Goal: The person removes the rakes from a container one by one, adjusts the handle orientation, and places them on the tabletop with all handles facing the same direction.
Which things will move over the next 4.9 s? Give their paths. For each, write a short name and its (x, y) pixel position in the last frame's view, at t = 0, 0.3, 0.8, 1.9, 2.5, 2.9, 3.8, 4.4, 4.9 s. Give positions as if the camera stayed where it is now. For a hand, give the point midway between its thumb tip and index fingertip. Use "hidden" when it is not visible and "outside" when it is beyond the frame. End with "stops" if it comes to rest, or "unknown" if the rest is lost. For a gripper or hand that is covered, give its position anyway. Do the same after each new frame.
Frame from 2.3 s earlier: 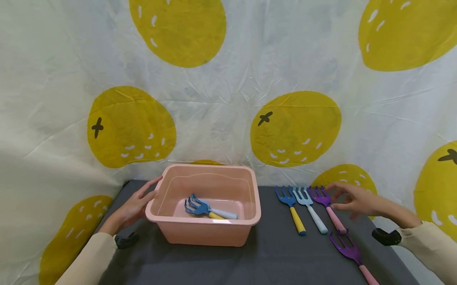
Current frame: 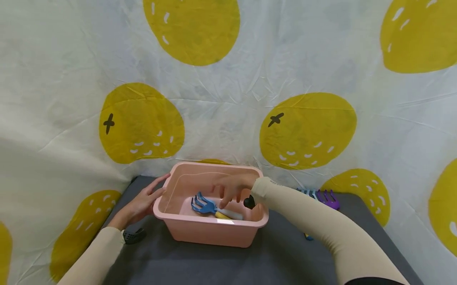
blue rake with yellow handle: (215, 212) (215, 212) (214, 213) (212, 209) (220, 185) (234, 179) (280, 181) (309, 198) (331, 223)
right hand: (219, 202) (219, 211) (222, 220) (222, 213) (227, 189) (242, 185) (289, 189) (319, 205) (339, 229)

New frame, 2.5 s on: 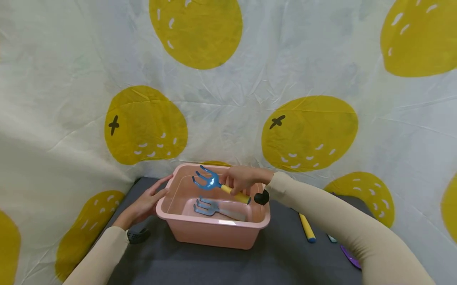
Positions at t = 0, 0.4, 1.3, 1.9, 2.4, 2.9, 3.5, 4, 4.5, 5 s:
blue rake with yellow handle: (222, 187) (235, 181) (281, 184) (310, 201) (332, 226) (347, 255) (352, 277) stops
right hand: (229, 191) (243, 187) (289, 191) (320, 208) (339, 232) (356, 264) outside outside (362, 278) (351, 237)

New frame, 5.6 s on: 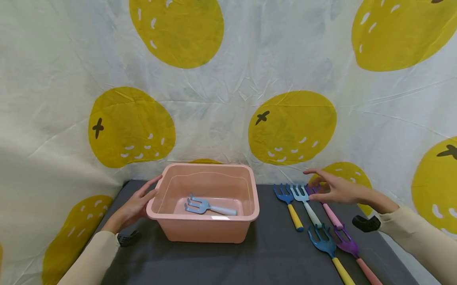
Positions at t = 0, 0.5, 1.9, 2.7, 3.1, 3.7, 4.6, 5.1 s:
light blue rake with pale handle: (211, 207) (211, 207) (211, 207) (211, 207) (211, 207) (209, 207) (209, 191) (223, 173)
right hand: (312, 185) (293, 170) (224, 175) (212, 199) (221, 209) (220, 210) (218, 193) (232, 178)

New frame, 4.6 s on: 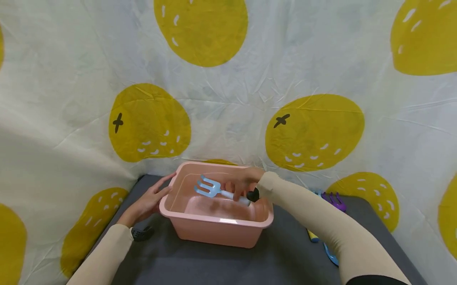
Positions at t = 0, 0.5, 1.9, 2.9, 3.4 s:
light blue rake with pale handle: (222, 192) (238, 176) (311, 201) (330, 260) hidden
right hand: (231, 196) (247, 182) (322, 212) (339, 274) unknown

